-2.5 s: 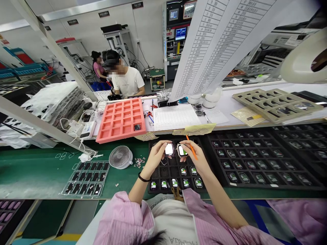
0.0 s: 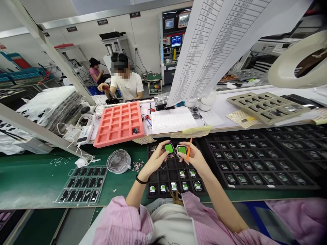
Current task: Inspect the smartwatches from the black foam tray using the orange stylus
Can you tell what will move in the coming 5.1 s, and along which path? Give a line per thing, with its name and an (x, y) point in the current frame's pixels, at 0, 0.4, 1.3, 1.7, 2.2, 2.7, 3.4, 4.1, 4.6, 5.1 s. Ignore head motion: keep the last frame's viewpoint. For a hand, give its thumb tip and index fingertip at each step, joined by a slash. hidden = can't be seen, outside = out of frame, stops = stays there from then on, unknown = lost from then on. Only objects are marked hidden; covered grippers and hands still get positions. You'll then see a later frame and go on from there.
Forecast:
orange stylus: (189, 150) (188, 151) (186, 145) (184, 151) (187, 152) (186, 146) (221, 159) (222, 158) (219, 161) (215, 155)
purple smartwatch: (169, 148) (166, 147) (169, 151) (172, 154) (175, 154) (174, 150) stops
left hand: (170, 151)/(170, 141) (169, 147)/(169, 140) (176, 157)/(172, 141) (176, 159)/(179, 147) (182, 159)/(182, 146) (182, 152)/(182, 141) (180, 153)/(179, 140) stops
right hand: (179, 152)/(179, 144) (181, 153)/(178, 142) (184, 146)/(179, 143) (177, 153)/(174, 143) (181, 153)/(175, 142) (178, 149)/(175, 135) (215, 155)/(195, 154) (211, 153)/(195, 153) (209, 157)/(192, 157) (206, 148)/(199, 151)

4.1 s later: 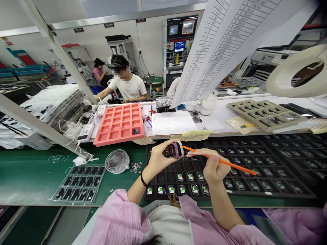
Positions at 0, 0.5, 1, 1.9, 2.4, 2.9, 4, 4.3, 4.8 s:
orange stylus: (220, 161) (217, 163) (214, 157) (197, 150) (199, 149) (196, 149) (198, 166) (196, 170) (193, 159)
purple smartwatch: (175, 150) (175, 151) (176, 150) (175, 147) (171, 144) (174, 146) (170, 165) (170, 165) hidden
cream smartwatch: (180, 148) (181, 150) (181, 149) (182, 148) (184, 146) (183, 147) (179, 165) stops
silver smartwatch: (180, 177) (180, 177) (180, 177) (180, 177) (180, 177) (180, 177) (180, 175) (181, 176) (179, 155)
silver smartwatch: (191, 176) (191, 176) (191, 176) (191, 176) (191, 176) (191, 176) (191, 174) (191, 174) (189, 162)
left hand: (181, 156)/(179, 141) (180, 157)/(179, 142) (179, 156)/(178, 143) (181, 156)/(175, 141) (173, 145)/(170, 136) (176, 148)/(175, 143) (178, 177)/(179, 173) (181, 182)/(183, 174) (184, 162)/(179, 154)
right hand: (210, 155)/(194, 155) (207, 159)/(191, 158) (205, 150)/(198, 153) (185, 148)/(194, 152) (184, 149)/(197, 153) (186, 145)/(195, 151) (190, 168)/(191, 169) (188, 169)/(188, 170) (191, 157)/(188, 158)

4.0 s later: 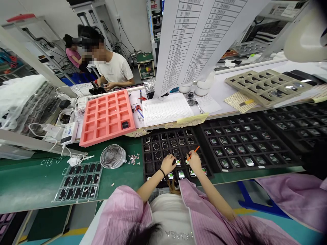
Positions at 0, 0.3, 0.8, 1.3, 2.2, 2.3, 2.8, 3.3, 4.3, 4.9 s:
orange stylus: (194, 152) (192, 155) (189, 147) (189, 146) (191, 146) (191, 145) (190, 147) (190, 147) (193, 146) (191, 142)
silver smartwatch: (177, 163) (178, 163) (174, 145) (166, 140) (167, 144) (168, 145) (167, 145) (167, 146) (161, 144) (155, 138)
silver smartwatch: (188, 161) (188, 160) (185, 151) (183, 149) (181, 148) (182, 149) (179, 148) (180, 147) (182, 147) (178, 143)
left hand: (175, 164)/(176, 161) (179, 168)/(180, 160) (180, 152)/(174, 144) (167, 145)/(168, 140) (168, 142)/(166, 138) (166, 141)/(167, 139) (168, 143)/(167, 139) (166, 143)/(167, 139) (163, 153)/(159, 137) (153, 140)/(154, 130)
right hand: (187, 154)/(188, 156) (184, 155)/(185, 156) (187, 146)/(184, 146) (184, 145)/(183, 143) (181, 146)/(178, 140) (182, 143)/(178, 140) (180, 148)/(176, 138) (181, 146)/(177, 138) (185, 145)/(179, 137) (182, 142)/(177, 131)

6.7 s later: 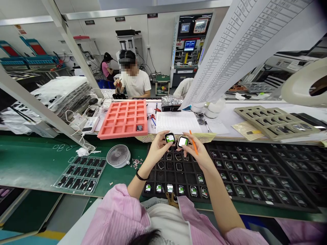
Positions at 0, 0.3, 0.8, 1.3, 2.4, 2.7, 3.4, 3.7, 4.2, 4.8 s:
orange stylus: (194, 143) (196, 143) (197, 144) (195, 144) (192, 146) (193, 145) (195, 146) (195, 147) (194, 152) (195, 154)
silver smartwatch: (170, 139) (170, 143) (171, 144) (172, 140) (170, 144) (172, 143) (172, 141) (174, 146) (178, 150) (181, 152)
silver smartwatch: (183, 142) (185, 144) (187, 146) (185, 144) (184, 147) (185, 146) (186, 146) (181, 147) (184, 150) (186, 151)
left hand: (174, 141)/(170, 132) (171, 138)/(171, 135) (171, 137)/(173, 138) (175, 143)/(172, 133) (174, 138)/(171, 139) (174, 140)/(174, 136) (177, 149)/(173, 134) (183, 156)/(183, 143) (185, 157)/(185, 144) (188, 158)/(190, 145)
right hand: (183, 145)/(182, 133) (186, 140)/(183, 134) (185, 141)/(183, 136) (182, 148)/(183, 133) (180, 152)/(180, 137) (183, 146)/(181, 136) (187, 144)/(183, 136) (187, 143)/(182, 137) (183, 150)/(178, 139) (184, 152)/(179, 142)

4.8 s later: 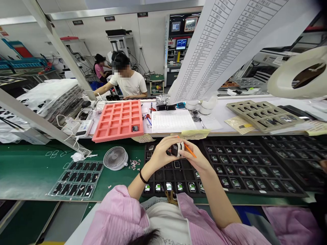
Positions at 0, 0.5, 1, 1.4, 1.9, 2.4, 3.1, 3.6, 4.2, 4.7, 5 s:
orange stylus: (190, 151) (213, 153) (217, 166) (219, 166) (215, 165) (213, 164) (197, 149) (199, 149) (205, 148) (207, 155) (202, 160)
silver smartwatch: (176, 150) (173, 148) (175, 149) (176, 150) (175, 148) (175, 149) (173, 149) (171, 147) (173, 142) (182, 155) (186, 162)
silver smartwatch: (181, 148) (178, 146) (180, 148) (180, 149) (180, 147) (180, 148) (180, 149) (177, 146) (188, 147) (197, 155) (196, 162)
left hand: (183, 156)/(185, 143) (181, 155)/(178, 139) (182, 156)/(181, 141) (183, 157)/(182, 141) (183, 155)/(181, 140) (183, 155)/(181, 140) (184, 158)/(181, 141) (182, 155)/(177, 139) (175, 146)/(171, 133) (183, 156)/(183, 152) (187, 162)/(189, 160)
right hand: (179, 150)/(174, 140) (220, 152)/(194, 138) (226, 160)/(197, 158) (221, 155)/(197, 157) (220, 157)/(195, 158) (219, 156)/(194, 157) (183, 149)/(196, 154) (188, 148)/(196, 154) (187, 151)/(203, 155) (196, 154)/(206, 158) (194, 159)/(201, 163)

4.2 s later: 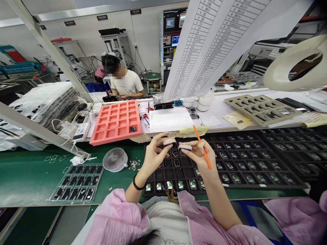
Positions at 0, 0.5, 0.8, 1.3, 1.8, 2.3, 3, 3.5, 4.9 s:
orange stylus: (202, 146) (206, 153) (201, 157) (208, 166) (206, 167) (206, 165) (195, 156) (190, 151) (192, 151)
silver smartwatch: (170, 142) (181, 153) (185, 160) (186, 161) (186, 161) (186, 161) hidden hidden hidden
silver smartwatch: (185, 146) (196, 153) (195, 159) (196, 160) (196, 160) hidden hidden hidden hidden
purple smartwatch: (148, 187) (149, 187) (149, 187) (149, 186) (147, 187) (147, 180) (165, 155) (165, 151) (166, 148)
silver smartwatch: (197, 171) (197, 171) (197, 171) (199, 170) (199, 170) (198, 166) (188, 157) (181, 153) (185, 150)
left hand: (171, 146)/(167, 133) (182, 154)/(182, 150) (186, 160)/(188, 158) (154, 176)/(157, 176) (147, 192)/(150, 184) (153, 183)/(149, 178) (166, 161)/(167, 149) (166, 150)/(166, 143) (169, 153)/(166, 140)
right hand: (184, 151)/(200, 154) (194, 151)/(204, 156) (193, 157)/(200, 160) (200, 168)/(200, 169) (200, 167)/(198, 167) (199, 160)/(196, 160) (183, 165)/(184, 150) (181, 153)/(178, 146) (184, 158)/(182, 143)

